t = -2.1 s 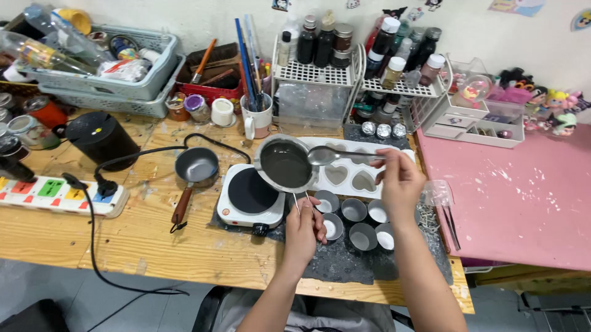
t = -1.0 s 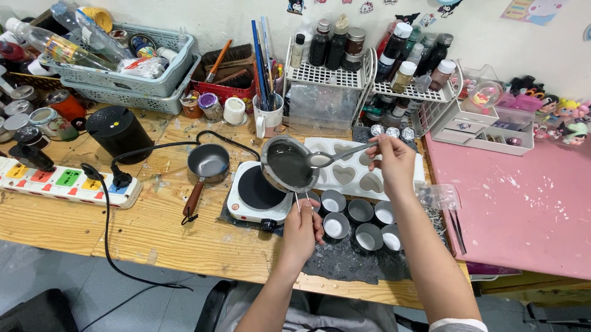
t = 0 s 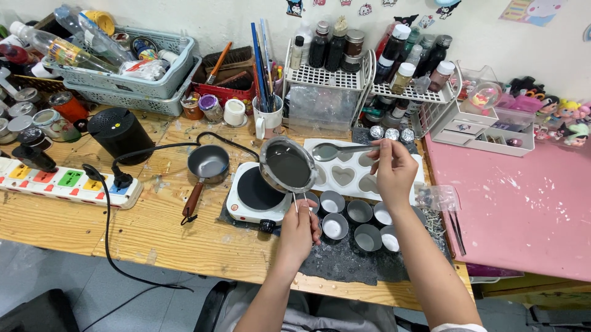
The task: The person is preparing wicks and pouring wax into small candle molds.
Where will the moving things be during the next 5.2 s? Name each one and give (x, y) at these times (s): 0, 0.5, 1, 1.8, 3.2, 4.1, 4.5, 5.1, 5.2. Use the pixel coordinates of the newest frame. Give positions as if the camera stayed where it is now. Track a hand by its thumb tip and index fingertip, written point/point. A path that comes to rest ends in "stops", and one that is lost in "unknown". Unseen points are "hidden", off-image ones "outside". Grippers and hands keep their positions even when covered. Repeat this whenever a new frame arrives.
steel melting pot with wire handle: (288, 166) (296, 168) (291, 168) (280, 162) (305, 150) (293, 151) (295, 154) (302, 154) (301, 154)
metal spoon: (348, 149) (327, 169) (344, 154) (347, 157) (337, 150) (347, 136) (349, 127) (329, 154) (330, 152)
left hand: (306, 204)/(316, 207) (313, 206)/(323, 210) (308, 206)/(319, 211) (299, 199)/(311, 204) (324, 182)/(333, 187) (316, 187)/(324, 191) (316, 189)/(325, 192) (322, 188)/(331, 192) (322, 188)/(330, 192)
right hand: (384, 143)/(374, 144) (356, 149)/(345, 156) (383, 136)/(371, 143) (360, 151)/(356, 151) (368, 131)/(357, 139) (364, 127)/(358, 128) (383, 117)/(373, 120) (352, 132)/(344, 141) (356, 133)/(347, 140)

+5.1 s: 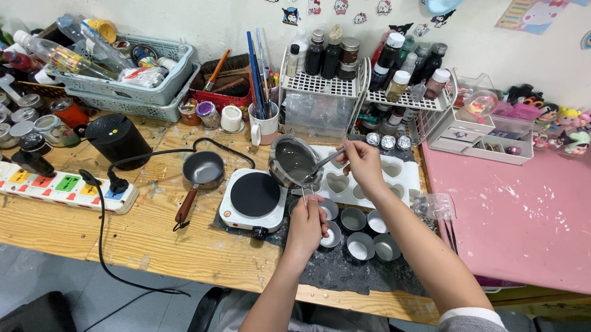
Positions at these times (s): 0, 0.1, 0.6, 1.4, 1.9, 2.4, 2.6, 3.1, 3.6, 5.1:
steel melting pot with wire handle: (295, 163) (294, 163) (291, 165) (275, 163) (273, 176) (278, 194) (279, 194) (273, 191) (254, 190) (306, 193)
metal spoon: (322, 163) (324, 161) (332, 148) (336, 148) (346, 151) (317, 187) (314, 191) (329, 174) (337, 174) (362, 208)
left hand: (315, 198)/(324, 202) (314, 198)/(323, 202) (312, 199)/(320, 201) (298, 202)/(308, 206) (282, 217)/(297, 222) (285, 238)/(300, 244) (287, 237)/(301, 243) (283, 233)/(298, 238) (265, 233)/(280, 238) (314, 234)/(326, 240)
right hand: (346, 142)/(338, 150) (349, 142)/(341, 149) (364, 129)/(354, 136) (349, 143)/(344, 143) (381, 147)/(370, 148) (345, 182)/(336, 181) (339, 180)/(331, 182) (369, 161)/(358, 165) (357, 172)/(351, 171) (398, 233)/(387, 224)

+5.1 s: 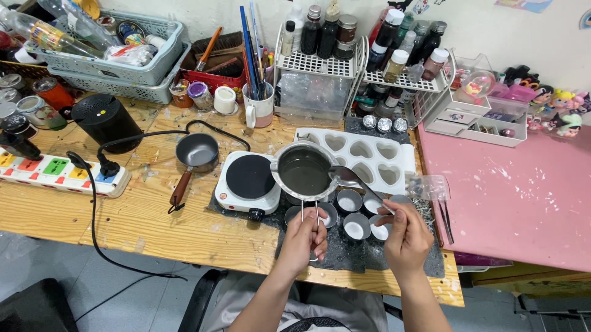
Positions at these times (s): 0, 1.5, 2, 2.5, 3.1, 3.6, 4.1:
steel melting pot with wire handle: (305, 172) (310, 172) (312, 173) (314, 173) (312, 174) (312, 179) (312, 189)
metal spoon: (362, 185) (369, 182) (358, 167) (343, 184) (340, 181) (340, 174) (335, 204)
left hand: (313, 212)/(325, 219) (319, 211)/(331, 214) (320, 212)/(332, 215) (324, 213)/(335, 216) (322, 214)/(334, 219) (315, 223)/(325, 231) (311, 240)/(317, 244)
right hand: (398, 209)/(386, 201) (400, 206)/(390, 198) (380, 185)/(373, 176) (364, 195)/(357, 188) (358, 190)/(353, 182) (371, 177)/(360, 173) (361, 211)/(355, 207)

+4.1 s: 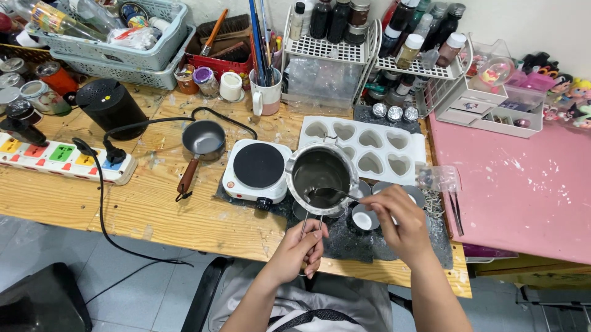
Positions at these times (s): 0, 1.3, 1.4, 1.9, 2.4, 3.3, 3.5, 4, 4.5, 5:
steel melting pot with wire handle: (321, 180) (317, 182) (317, 183) (305, 176) (301, 174) (296, 174) (295, 175) (273, 171) (251, 168) (255, 168)
metal spoon: (345, 196) (344, 187) (343, 191) (337, 182) (331, 177) (328, 179) (327, 180) (346, 167) (337, 171) (319, 181)
left hand: (319, 232)/(325, 236) (315, 237)/(321, 241) (315, 236)/(321, 240) (307, 227)/(314, 234) (304, 225)/(312, 231) (302, 224)/(309, 230) (301, 224)/(308, 231) (283, 221)/(292, 226) (265, 216)/(275, 219) (267, 217)/(279, 221)
right hand: (373, 203)/(366, 200) (372, 193)/(366, 190) (371, 192)/(364, 190) (381, 173)/(368, 174) (354, 181)/(348, 179) (356, 169)/(347, 170) (363, 163)/(352, 167) (390, 152)/(376, 157) (360, 167)/(354, 166) (324, 190)/(321, 183)

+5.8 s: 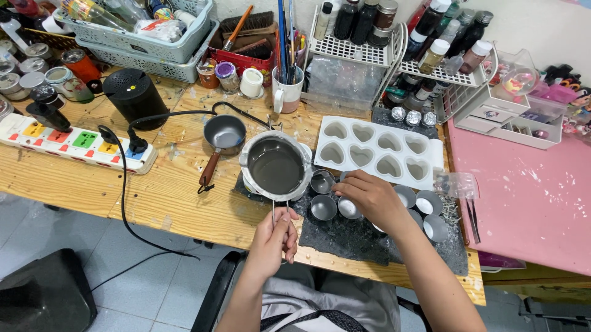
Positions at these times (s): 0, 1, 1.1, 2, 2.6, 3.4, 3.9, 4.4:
steel melting pot with wire handle: (276, 167) (286, 168) (291, 169) (297, 169) (271, 162) (292, 171) (302, 177) (289, 174)
metal spoon: (331, 186) (359, 156) (355, 158) (343, 169) (365, 171) (345, 166) (337, 180) (357, 182)
left hand: (287, 216)/(297, 220) (296, 216)/(305, 221) (301, 218)/(310, 224) (307, 219)/(315, 224) (286, 209)/(296, 214) (302, 221)/(311, 226) (311, 228)/(319, 233) (298, 224)/(307, 229)
right hand: (341, 196)/(336, 186) (395, 158)/(383, 157) (395, 159)/(383, 157) (387, 152)/(374, 157) (402, 159)/(389, 163) (387, 161)/(374, 163) (372, 161)/(360, 167) (403, 165)/(387, 172)

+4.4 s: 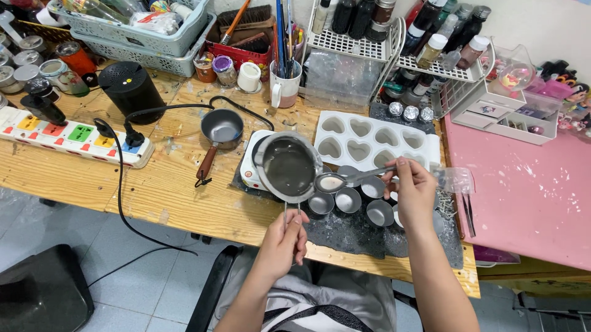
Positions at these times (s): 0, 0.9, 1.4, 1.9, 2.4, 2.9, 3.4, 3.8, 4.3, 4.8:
steel melting pot with wire handle: (288, 168) (279, 168) (302, 175) (302, 175) (276, 166) (269, 166) (313, 170) (333, 169) (330, 164) (311, 157)
metal spoon: (356, 176) (360, 189) (343, 183) (340, 183) (360, 190) (361, 187) (360, 167) (363, 176) (376, 170) (390, 169)
left hand: (298, 218)/(306, 223) (288, 217)/(297, 222) (308, 227)/(315, 233) (309, 227)/(316, 233) (287, 218)/(296, 223) (282, 216)/(292, 221) (318, 224)/(326, 229) (335, 221)/(342, 229) (336, 214)/(343, 222) (322, 207)/(329, 213)
right hand: (402, 159)/(386, 166) (396, 189)/(385, 188) (370, 182)/(363, 181) (387, 167)/(372, 173) (403, 176)/(390, 180) (405, 175)/(391, 178) (404, 163)/(391, 164) (399, 164)/(387, 167) (423, 157)/(407, 162) (426, 160)/(414, 162)

